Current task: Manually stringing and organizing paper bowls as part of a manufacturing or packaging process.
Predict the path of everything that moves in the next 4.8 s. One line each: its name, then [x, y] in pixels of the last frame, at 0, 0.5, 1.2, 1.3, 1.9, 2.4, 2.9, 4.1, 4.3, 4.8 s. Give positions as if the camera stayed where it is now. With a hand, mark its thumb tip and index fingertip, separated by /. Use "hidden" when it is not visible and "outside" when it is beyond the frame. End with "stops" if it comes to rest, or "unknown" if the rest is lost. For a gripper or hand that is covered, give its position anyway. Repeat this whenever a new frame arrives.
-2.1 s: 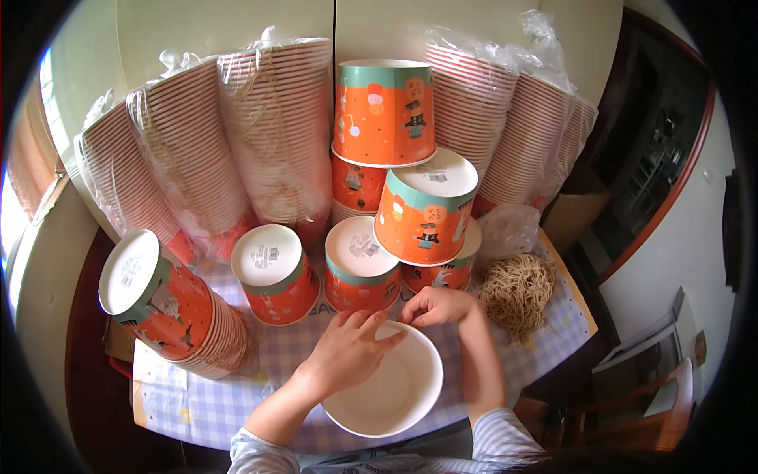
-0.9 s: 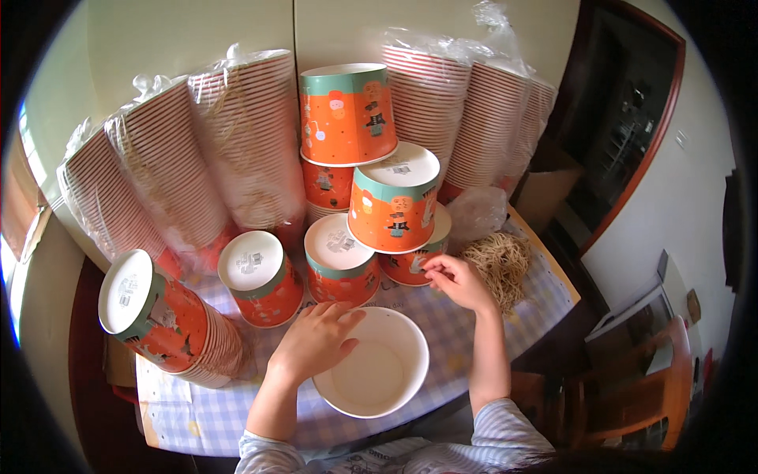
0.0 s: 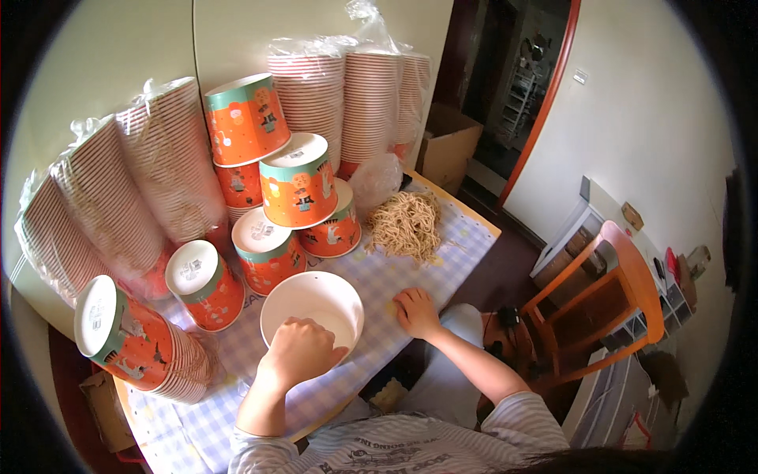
orange paper bowl with white interior: [311, 318] [311, 304] [313, 306] [313, 305] [315, 305] [306, 297] [314, 311] stops
piece of tan twine: hidden hidden [360, 208] [357, 195] [297, 265] [316, 271] [308, 283] [318, 290] [322, 288] [325, 289]
left hand: [340, 359]/[321, 347] [326, 344]/[320, 346] [320, 361]/[312, 344] [321, 358]/[312, 340] [306, 354]/[304, 333] [304, 307]/[303, 297] [299, 307]/[299, 272] [303, 309]/[297, 261] stops
right hand: [401, 307]/[398, 299] [390, 269]/[390, 268] [363, 211]/[366, 211] [362, 198]/[366, 199] [307, 258]/[306, 249] [323, 266]/[323, 258] [316, 290]/[313, 279] [325, 295]/[326, 288] stops

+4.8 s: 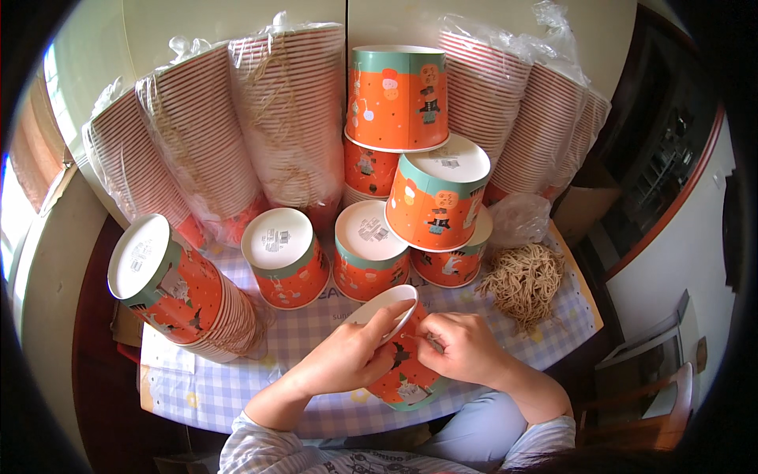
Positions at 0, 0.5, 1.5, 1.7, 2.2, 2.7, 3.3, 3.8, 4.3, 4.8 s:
orange paper bowl with white interior: [397, 354] [394, 352] [346, 322] [348, 316] stops
piece of tan twine: [419, 338] [416, 330] [400, 347] [401, 341] [412, 337] [419, 334] [417, 331] [415, 325] [410, 324] [397, 336]
left hand: [385, 351]/[406, 297] [388, 355]/[412, 305] [393, 357]/[381, 358] [393, 346]/[385, 346] [405, 355]/[406, 356] [409, 341]/[413, 331] [410, 348]/[413, 330] [405, 341]/[403, 335] [400, 334]/[400, 329] [390, 339]/[384, 329]
right hand: [420, 341]/[425, 335] [415, 343]/[420, 325] [407, 352]/[404, 341] [406, 346]/[406, 333] [407, 344]/[401, 334] [432, 346]/[430, 330] [420, 338]/[420, 327] [431, 330]/[424, 329] [420, 330]/[420, 326] [400, 359]/[403, 354]

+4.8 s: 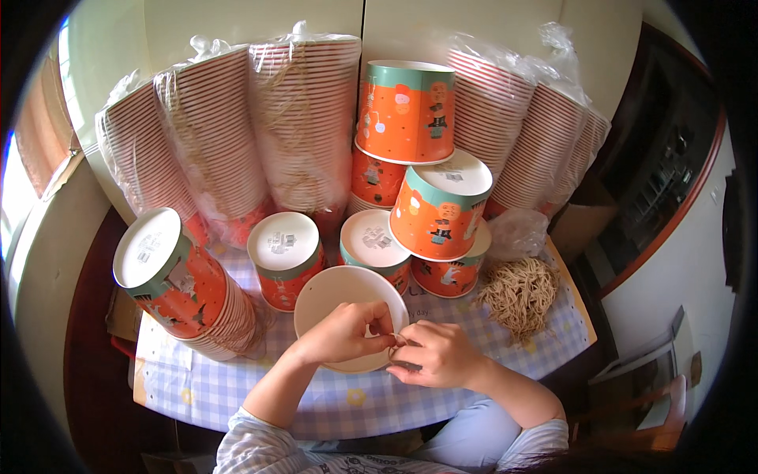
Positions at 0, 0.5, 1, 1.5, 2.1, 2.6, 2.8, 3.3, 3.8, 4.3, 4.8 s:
left hand: [390, 343]/[384, 333] [400, 335]/[388, 325] [389, 345]/[390, 339] [385, 339]/[385, 333] [393, 338]/[392, 332] [390, 335]/[388, 324] [394, 336]/[390, 327] [395, 334]/[393, 328] [397, 334]/[397, 333] stops
right hand: [398, 362]/[402, 358] [399, 342]/[406, 322] [400, 333]/[409, 312] [401, 334]/[408, 316] [399, 335]/[405, 318] [402, 335]/[406, 318] [402, 334]/[406, 319] [403, 333]/[407, 320] [407, 341]/[408, 333] [405, 339]/[409, 334] [410, 332]/[415, 328]

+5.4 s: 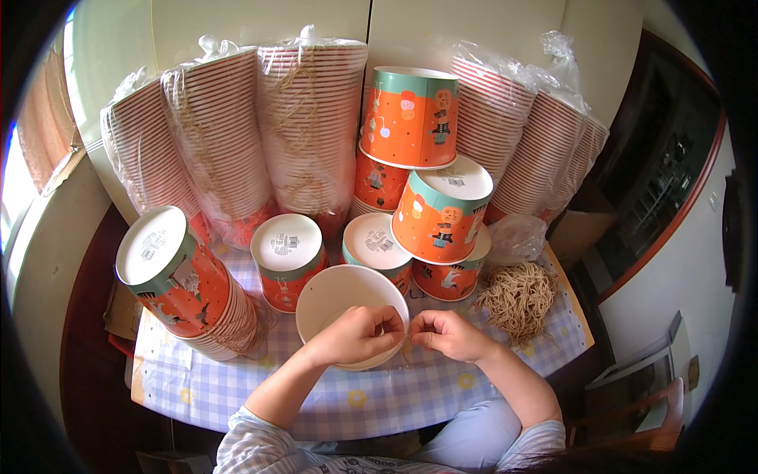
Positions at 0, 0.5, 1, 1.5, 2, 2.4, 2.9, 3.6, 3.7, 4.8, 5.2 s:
orange paper bowl with white interior: [352, 315] [350, 315] [349, 314] [350, 314] [353, 318] [353, 318] [355, 323] [383, 328] stops
piece of tan twine: [406, 340] [405, 342] [403, 342] [405, 345] [405, 358] [405, 362] [397, 379] [379, 390] [379, 390] [381, 408] [383, 429]
left hand: [398, 337]/[396, 334] [396, 330]/[394, 326] [394, 326]/[391, 321] [392, 327]/[388, 323] [385, 401]/[408, 394] outside outside [378, 409]/[384, 409] [378, 407]/[383, 408] [379, 380]/[380, 382] [334, 363]/[344, 353]
right hand: [410, 339]/[408, 337] [410, 341]/[408, 339] [411, 346]/[412, 346] [413, 351]/[413, 350] [412, 369]/[412, 367] [411, 380]/[410, 377] [401, 408]/[399, 412] [382, 425]/[382, 432] [382, 424]/[382, 431] [389, 460]/[390, 455] outside

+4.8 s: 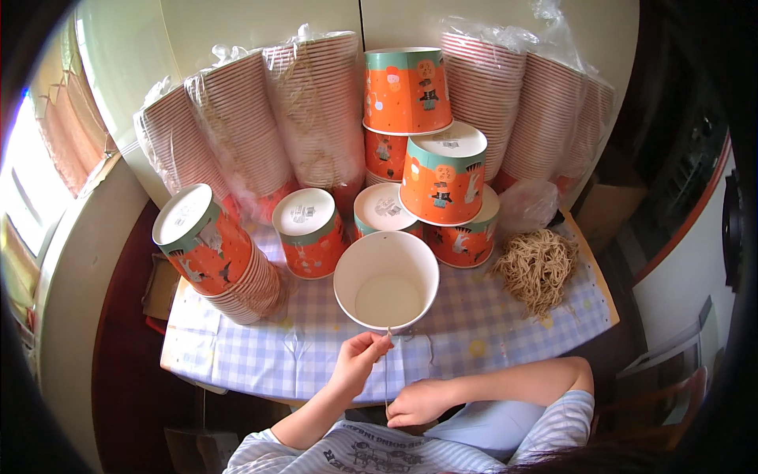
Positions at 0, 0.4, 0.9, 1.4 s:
orange paper bowl with white interior: [386, 282] [383, 283] [363, 312] [362, 311]
piece of tan twine: [387, 370] [382, 386] [411, 343] [373, 342]
left hand: [386, 339]/[387, 343] [342, 320]/[350, 310] [397, 374]/[398, 362] [350, 352]/[350, 348]
right hand: [392, 426]/[396, 422] [385, 437]/[378, 437] [435, 352]/[401, 353] [430, 323]/[399, 313]

